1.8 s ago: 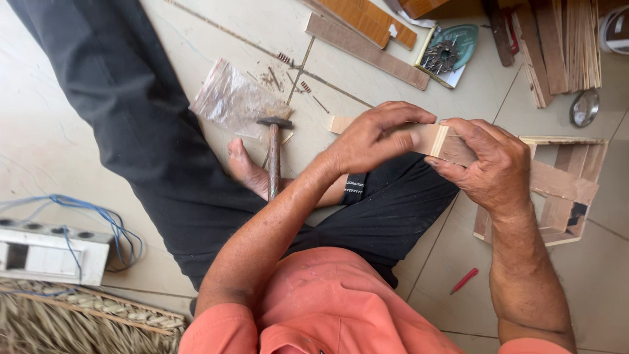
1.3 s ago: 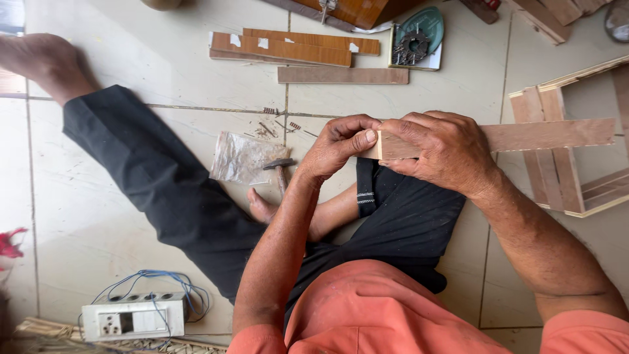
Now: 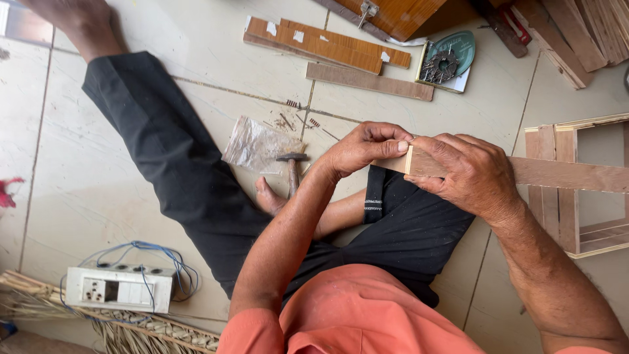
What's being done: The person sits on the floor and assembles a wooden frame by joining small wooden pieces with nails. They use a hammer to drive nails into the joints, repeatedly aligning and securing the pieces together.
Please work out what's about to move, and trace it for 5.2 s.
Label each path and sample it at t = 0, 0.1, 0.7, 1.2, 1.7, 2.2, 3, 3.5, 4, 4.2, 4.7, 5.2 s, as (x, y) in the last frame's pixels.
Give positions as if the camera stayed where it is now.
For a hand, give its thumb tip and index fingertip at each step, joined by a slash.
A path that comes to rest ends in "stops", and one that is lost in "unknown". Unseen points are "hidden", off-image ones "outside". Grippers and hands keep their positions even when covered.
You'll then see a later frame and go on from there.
hammer with wooden handle: (293, 178) (293, 178) (293, 178) (293, 178) (293, 178) (298, 190) (359, 206) (373, 208) (386, 206) outside (263, 330) (385, 206)
partly assembled plywood strip frame: (428, 163) (430, 162) (441, 160) (441, 163) (430, 162) (416, 158) (469, 161) stops
left hand: (405, 145)/(413, 143) (406, 144)/(415, 141) (408, 149)/(416, 142) (382, 145)/(382, 137) (297, 191)/(288, 180) (299, 196)/(287, 162) (333, 247)/(316, 212) (332, 264)/(318, 218) (327, 279)/(318, 223) (328, 308)/(325, 232) (321, 305)/(319, 238) (334, 272)/(324, 224)
right hand: (409, 182)/(416, 138) (409, 181)/(418, 138) (418, 179)/(426, 140) (418, 182)/(429, 142) (410, 183)/(420, 144) (401, 177)/(408, 141) (376, 174)/(387, 138) (371, 170)/(387, 137) stops

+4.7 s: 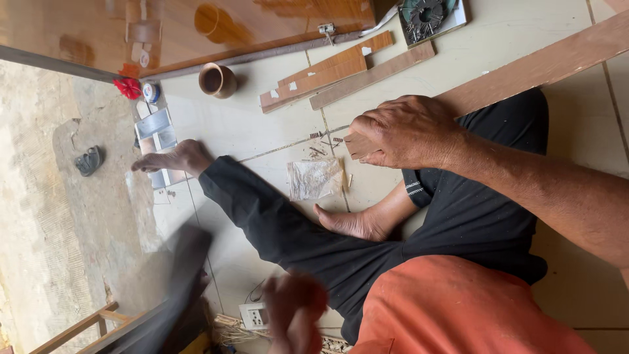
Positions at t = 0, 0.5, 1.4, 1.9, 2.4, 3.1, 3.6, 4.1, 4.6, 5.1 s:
hammer with wooden handle: (187, 310) (325, 201) (223, 255) (287, 204) (321, 125) (364, 123) (334, 181) (348, 182) stops
partly assembled plywood strip frame: (452, 103) (454, 103) (453, 103) (454, 98) (401, 105) (463, 135) (428, 155) (427, 156) (441, 148) (421, 159)
left hand: (302, 294)/(297, 244) (328, 265)/(321, 229) (312, 290)/(308, 242) (313, 260)/(309, 228) (372, 155)/(340, 139) (411, 163)/(378, 135) (366, 206)/(346, 189) (374, 205)/(360, 196) stops
right hand: (363, 165)/(360, 128) (365, 167)/(362, 129) (364, 166)/(363, 129) (366, 161)/(358, 126) (383, 139)/(373, 92) (415, 186)/(417, 152) (404, 176)/(382, 148) (407, 179)/(383, 153) (419, 172)/(395, 148) (395, 182)/(386, 155)

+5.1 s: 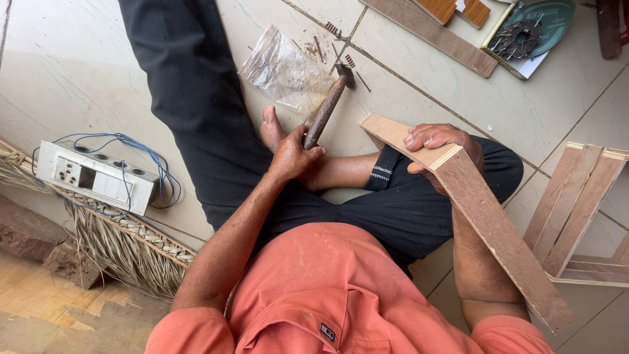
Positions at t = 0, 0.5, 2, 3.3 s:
hammer with wooden handle: (324, 113) (326, 112) (330, 112) (338, 117)
partly assembled plywood strip frame: (459, 177) (466, 180) (458, 187) (428, 176)
left hand: (325, 150)/(310, 128) (326, 152)/(312, 129) (412, 199)/(430, 166) (315, 168)/(312, 129)
right hand: (409, 171)/(430, 144) (412, 172)/(433, 145) (422, 173)/(427, 152) (385, 152)/(394, 131)

